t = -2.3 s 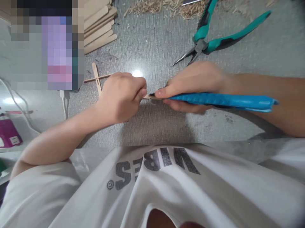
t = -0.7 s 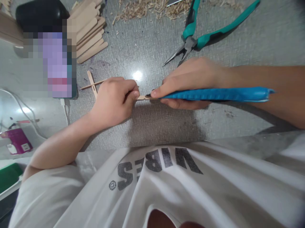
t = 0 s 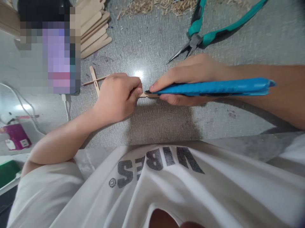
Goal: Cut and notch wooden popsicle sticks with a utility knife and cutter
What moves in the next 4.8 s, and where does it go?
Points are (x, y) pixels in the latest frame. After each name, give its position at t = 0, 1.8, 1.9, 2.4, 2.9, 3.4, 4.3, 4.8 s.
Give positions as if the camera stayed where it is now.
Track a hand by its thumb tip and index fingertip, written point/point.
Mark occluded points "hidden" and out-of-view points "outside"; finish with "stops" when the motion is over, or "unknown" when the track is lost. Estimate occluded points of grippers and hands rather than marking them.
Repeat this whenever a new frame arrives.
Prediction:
blue utility knife: (212, 88) (213, 92) (213, 92) (213, 94) (213, 95) (234, 84) (196, 73) (195, 73)
wooden popsicle stick: (144, 95) (145, 95) (145, 95) (145, 95) (145, 95) (144, 93) (145, 85) (146, 87)
left hand: (138, 90)/(136, 97) (138, 91)/(133, 97) (138, 91)/(133, 97) (138, 90)/(133, 97) (138, 90)/(133, 97) (135, 90)/(130, 95) (137, 84)/(133, 92) (140, 88)/(138, 92)
right hand: (163, 99)/(151, 96) (154, 85)/(167, 91) unknown

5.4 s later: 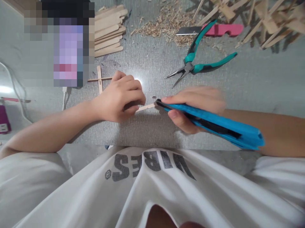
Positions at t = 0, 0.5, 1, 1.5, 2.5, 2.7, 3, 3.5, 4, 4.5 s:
blue utility knife: (210, 122) (192, 123) (182, 118) (184, 116) (184, 115) (188, 113) (190, 110) (190, 101) (188, 102) (188, 103)
left hand: (136, 106)/(139, 106) (138, 108)/(148, 96) (141, 115)/(150, 96) (140, 114)/(150, 99) (139, 111)/(151, 97) (141, 111)/(151, 97) (140, 110)/(151, 97) (142, 108)/(151, 95) stops
right hand: (166, 114)/(158, 107) (160, 115)/(150, 110) (157, 114)/(143, 110) (159, 115)/(144, 109) (157, 115)/(144, 107) (156, 112)/(146, 106) (154, 110)/(144, 108) (160, 105)/(150, 99) (158, 107)/(146, 102) (158, 106)/(146, 101)

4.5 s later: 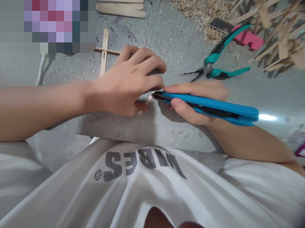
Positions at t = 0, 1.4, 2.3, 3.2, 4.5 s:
blue utility knife: (207, 106) (204, 110) (203, 112) (210, 113) (190, 123)
right hand: (168, 102)/(157, 95) (169, 106)/(159, 96) (166, 106)/(156, 99) (170, 105)/(163, 96) (160, 110)/(156, 103)

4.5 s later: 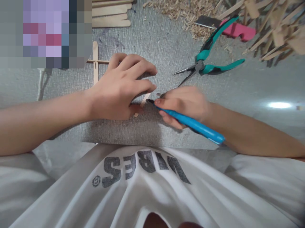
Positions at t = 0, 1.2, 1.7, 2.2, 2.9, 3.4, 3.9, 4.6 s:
blue utility knife: (188, 122) (193, 117) (183, 124) (195, 98) (216, 48) (198, 47) (197, 52) (180, 75)
wooden popsicle stick: (144, 101) (144, 101) (143, 101) (146, 90) (147, 90) (141, 40) (149, 32) (155, 44)
left hand: (138, 105)/(151, 92) (137, 105)/(151, 90) (139, 106)/(152, 89) (144, 99)/(135, 92) (134, 87)/(139, 90) (139, 45)/(135, 65) (160, 26)/(138, 62) (166, 41)/(143, 73)

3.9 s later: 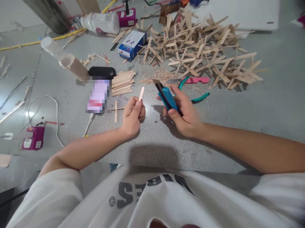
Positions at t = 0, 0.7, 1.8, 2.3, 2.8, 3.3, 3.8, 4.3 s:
blue utility knife: (168, 99) (163, 111) (165, 117) (165, 112) (164, 113) (164, 114) (165, 116) (164, 112)
wooden popsicle stick: (141, 97) (143, 102) (150, 113) (141, 103) (144, 105) (146, 107) (152, 111) (144, 103)
left hand: (143, 97)/(139, 107) (145, 102)/(142, 113) (149, 115)/(147, 128) (143, 103)/(141, 119) (144, 107)/(142, 121) (146, 111)/(144, 123) (149, 117)/(148, 127) (144, 104)/(141, 119)
right hand: (167, 113)/(168, 86) (161, 120)/(153, 105) (167, 126)/(155, 108) (165, 121)/(156, 111) (164, 121)/(155, 109) (165, 123)/(154, 108) (167, 126)/(154, 111) (165, 121)/(154, 109)

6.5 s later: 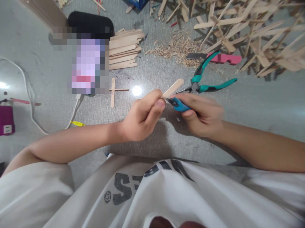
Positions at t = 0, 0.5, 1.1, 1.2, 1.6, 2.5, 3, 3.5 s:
wooden popsicle stick: (167, 94) (158, 83) (159, 86) (159, 86) (163, 91) (165, 87) (164, 87) (165, 82)
left hand: (165, 102)/(155, 115) (161, 86)/(148, 106) (161, 91)/(147, 108) (160, 90)/(148, 108) (168, 94)/(149, 111) (167, 93)/(152, 108) (163, 91)/(152, 106) (155, 83)/(148, 97)
right hand: (180, 115)/(166, 98) (180, 111)/(165, 96) (180, 111)/(164, 95) (180, 111)/(164, 95) (180, 114)/(167, 96) (180, 112)/(166, 99) (182, 111)/(168, 100) (184, 111)/(173, 105)

